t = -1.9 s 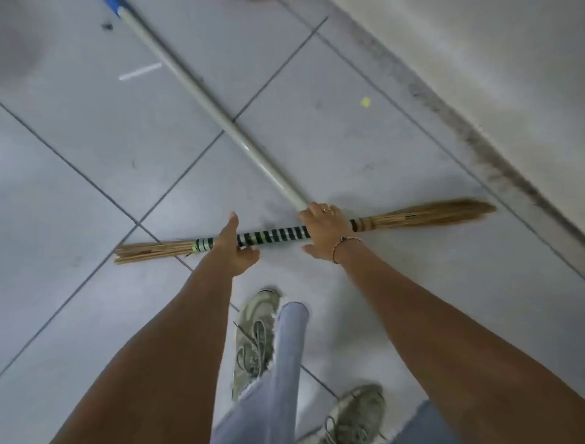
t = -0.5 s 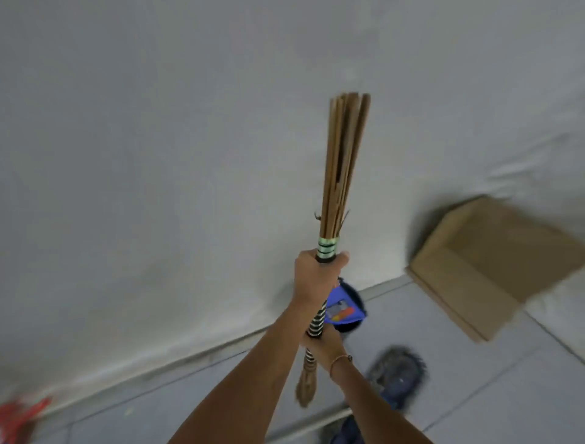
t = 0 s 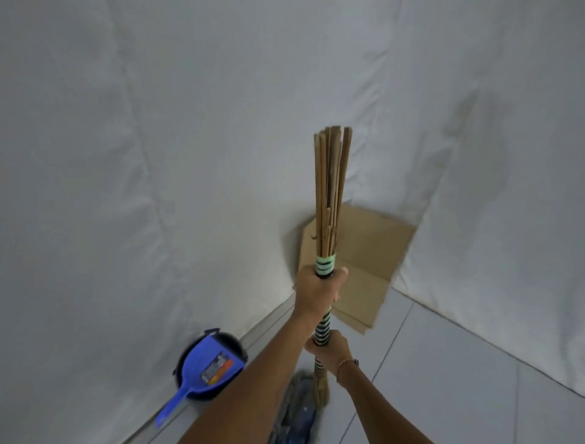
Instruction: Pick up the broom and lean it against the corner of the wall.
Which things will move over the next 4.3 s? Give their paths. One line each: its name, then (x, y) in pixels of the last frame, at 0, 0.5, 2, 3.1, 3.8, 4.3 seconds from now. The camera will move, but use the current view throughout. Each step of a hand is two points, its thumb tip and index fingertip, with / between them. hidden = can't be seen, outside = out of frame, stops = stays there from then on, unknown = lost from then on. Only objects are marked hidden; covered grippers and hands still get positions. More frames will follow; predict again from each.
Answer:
stick broom with striped binding: (324, 316) (372, 276) (353, 230) (332, 252) (329, 254) (332, 250)
left hand: (342, 272)/(336, 288) (415, 213)/(408, 223) (398, 159)/(397, 167) (358, 181)/(353, 183) (344, 190)/(340, 191) (345, 190)/(341, 192)
right hand: (302, 341)/(312, 349) (372, 263)/(374, 273) (377, 195)/(387, 193) (351, 204)/(351, 206) (336, 211)/(337, 214) (338, 209)/(339, 212)

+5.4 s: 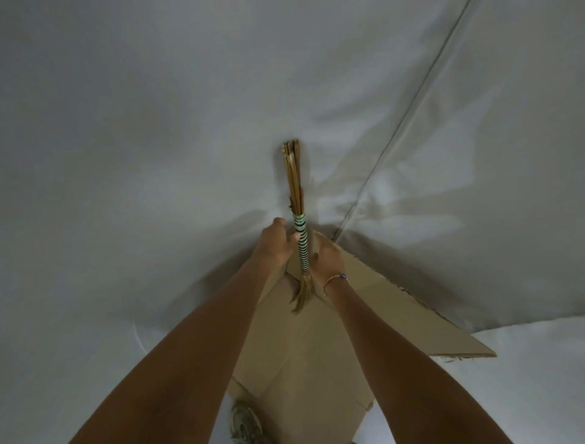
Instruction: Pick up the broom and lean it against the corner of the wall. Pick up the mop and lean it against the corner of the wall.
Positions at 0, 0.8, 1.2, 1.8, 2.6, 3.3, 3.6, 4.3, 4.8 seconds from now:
stick broom with striped binding: (302, 240) (301, 217) stops
right hand: (316, 252)/(316, 232) outside unknown

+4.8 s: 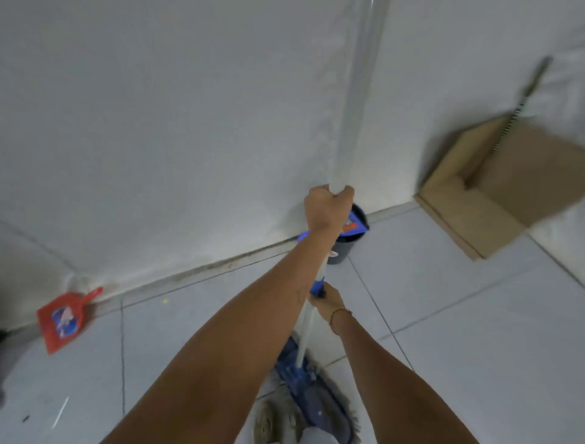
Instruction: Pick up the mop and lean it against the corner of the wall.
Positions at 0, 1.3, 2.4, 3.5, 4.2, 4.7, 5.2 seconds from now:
blue flat mop with white handle: (317, 287) outside outside (568, 90) (521, 104) stops
left hand: (347, 190)/(346, 203) outside outside outside (556, 39)/(550, 51) (552, 39)/(546, 49) (551, 41)/(543, 51)
right hand: (308, 296)/(312, 299) outside outside (550, 106)/(553, 106) (506, 119)/(510, 119) (507, 118)/(509, 118) (511, 114)/(507, 117)

